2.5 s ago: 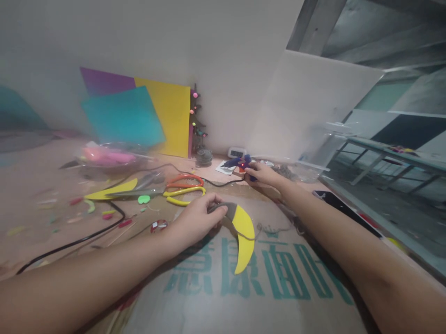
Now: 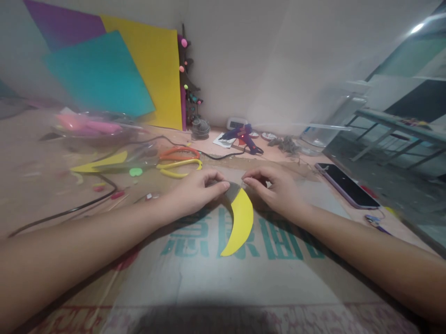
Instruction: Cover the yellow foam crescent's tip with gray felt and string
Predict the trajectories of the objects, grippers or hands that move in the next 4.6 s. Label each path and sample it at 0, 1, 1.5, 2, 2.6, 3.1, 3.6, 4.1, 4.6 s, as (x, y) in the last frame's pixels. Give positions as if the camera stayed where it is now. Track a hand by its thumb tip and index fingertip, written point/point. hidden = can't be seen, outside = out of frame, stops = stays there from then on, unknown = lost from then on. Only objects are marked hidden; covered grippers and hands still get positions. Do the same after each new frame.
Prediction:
yellow foam crescent with gray tip: (241, 207) (248, 190) (247, 200) (248, 198) (250, 204) (250, 207) (250, 210) (249, 208) (252, 200)
gray string: (242, 186) (239, 174) hidden hidden (237, 186) (228, 191) (233, 193) (231, 191) (237, 180)
left hand: (231, 184)/(226, 191) (229, 178)/(225, 181) (230, 182)/(239, 178) (231, 179)/(234, 175) (235, 187)/(228, 192) (235, 195)/(241, 191) (232, 192)/(234, 191) (224, 189)/(230, 186) (232, 184)/(226, 192)
right hand: (246, 179)/(242, 181) (250, 183)/(251, 195) (247, 191)/(252, 203) (247, 189)/(248, 198) (243, 190)/(242, 196) (241, 193)/(242, 202) (241, 197)/(240, 205) (242, 195)/(240, 201) (246, 185)/(245, 192)

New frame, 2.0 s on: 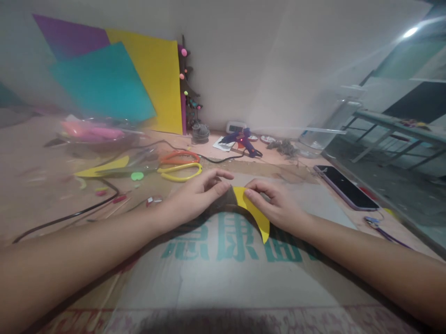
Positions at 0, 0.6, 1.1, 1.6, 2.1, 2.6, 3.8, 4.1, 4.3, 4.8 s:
yellow foam crescent with gray tip: (247, 201) (249, 207) (248, 210) (249, 213) (248, 210) (250, 203) (252, 207) stops
gray string: hidden (236, 189) (227, 194) (232, 196) (230, 194) (236, 183) (239, 185) hidden hidden hidden
left hand: (230, 183)/(233, 178) (233, 191)/(227, 195) (234, 198)/(240, 194) (231, 195)/(234, 194) (224, 192)/(230, 190) (231, 187)/(225, 195) (232, 189)/(225, 199) stops
right hand: (246, 192)/(247, 201) (242, 193)/(241, 199) (240, 196)/(241, 205) (240, 200)/(239, 208) (241, 198)/(239, 204) (244, 188)/(244, 195) (241, 188)/(245, 203) (238, 196)/(239, 201) (237, 197)/(241, 203) (236, 199)/(242, 204)

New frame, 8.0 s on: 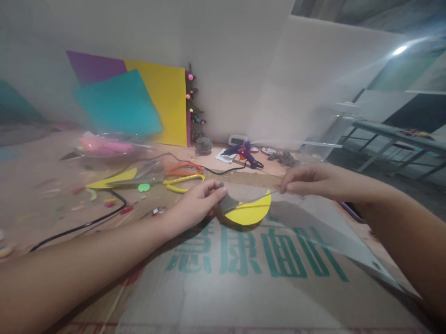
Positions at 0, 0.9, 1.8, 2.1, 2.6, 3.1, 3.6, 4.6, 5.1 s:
yellow foam crescent with gray tip: (244, 213) (248, 190) (245, 190) (246, 194) (252, 186) (251, 200) (252, 211) (255, 227) (255, 224)
gray string: (261, 198) (268, 217) (257, 207) (259, 205) (257, 195) (256, 186) (257, 185) (245, 206) (246, 201)
left hand: (229, 189)/(221, 198) (227, 185)/(223, 191) (227, 186)/(220, 191) (228, 185)/(222, 193) (228, 182)/(228, 198) (232, 193)/(228, 198) (233, 198)/(224, 208) (235, 214)/(229, 219) (235, 209)/(229, 217)
right hand: (286, 189)/(286, 196) (274, 205)/(279, 206) (260, 196)/(251, 196) (257, 209)/(251, 186) (259, 192)/(260, 198) (260, 182)/(255, 195) (266, 183)/(265, 178) (249, 204)/(245, 206) (252, 200)/(246, 200)

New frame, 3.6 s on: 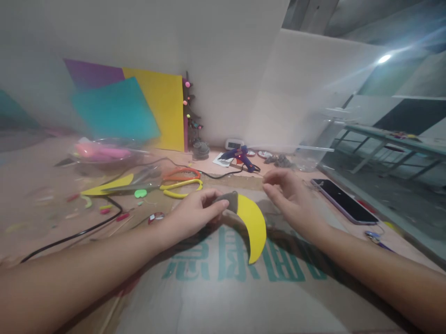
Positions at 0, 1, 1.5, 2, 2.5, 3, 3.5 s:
yellow foam crescent with gray tip: (249, 215) (253, 231) (253, 228) (252, 229) (251, 230) (242, 199) (247, 191)
gray string: (254, 188) (242, 210) (244, 205) (243, 207) (249, 203) (254, 199) (260, 195)
left hand: (230, 203)/(221, 212) (233, 218)/(227, 224) (232, 213)/(227, 222) (232, 212)/(226, 221) (232, 213)/(227, 220) (228, 196)/(220, 214) (227, 196)/(220, 204)
right hand: (262, 187)/(261, 181) (246, 208)/(242, 210) (249, 204)/(243, 204) (247, 208)/(242, 205) (241, 215)/(241, 222) (257, 203)/(242, 200) (262, 187)/(256, 166)

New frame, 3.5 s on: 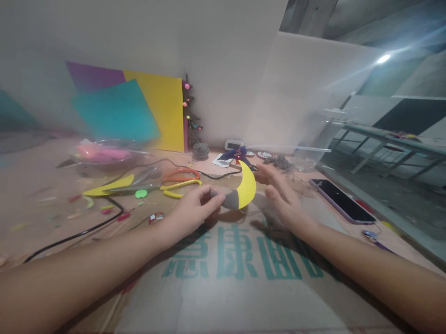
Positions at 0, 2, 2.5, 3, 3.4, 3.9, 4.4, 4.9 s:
yellow foam crescent with gray tip: (245, 191) (243, 191) (244, 191) (244, 192) (236, 187) stops
blue hot glue gun: (238, 155) (238, 155) (238, 155) (240, 149) (279, 160) (273, 207) stops
gray string: (258, 195) (257, 210) stops
left hand: (226, 196)/(219, 204) (225, 194)/(217, 206) (226, 196)/(220, 204) (225, 196)/(220, 204) (220, 189)/(216, 197) (222, 192)/(214, 201) stops

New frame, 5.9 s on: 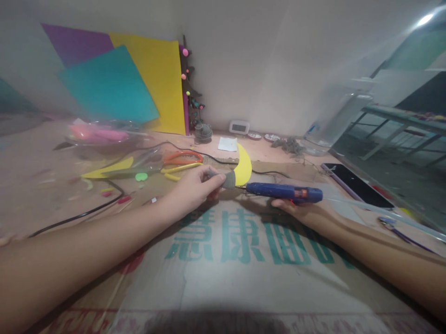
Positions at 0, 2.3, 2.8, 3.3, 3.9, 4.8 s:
yellow foam crescent with gray tip: (242, 172) (245, 181) (249, 179) (251, 180) (247, 169) (246, 170)
blue hot glue gun: (284, 192) (287, 187) (322, 152) (269, 130) (244, 138) (246, 141)
gray string: (267, 194) (267, 194) (267, 194) (267, 194) (267, 194) (236, 189)
right hand: (268, 199)/(274, 201) (270, 192)/(273, 193) (312, 159)/(293, 178) (263, 135)/(262, 144) (248, 150)/(251, 152) (238, 204)/(240, 206)

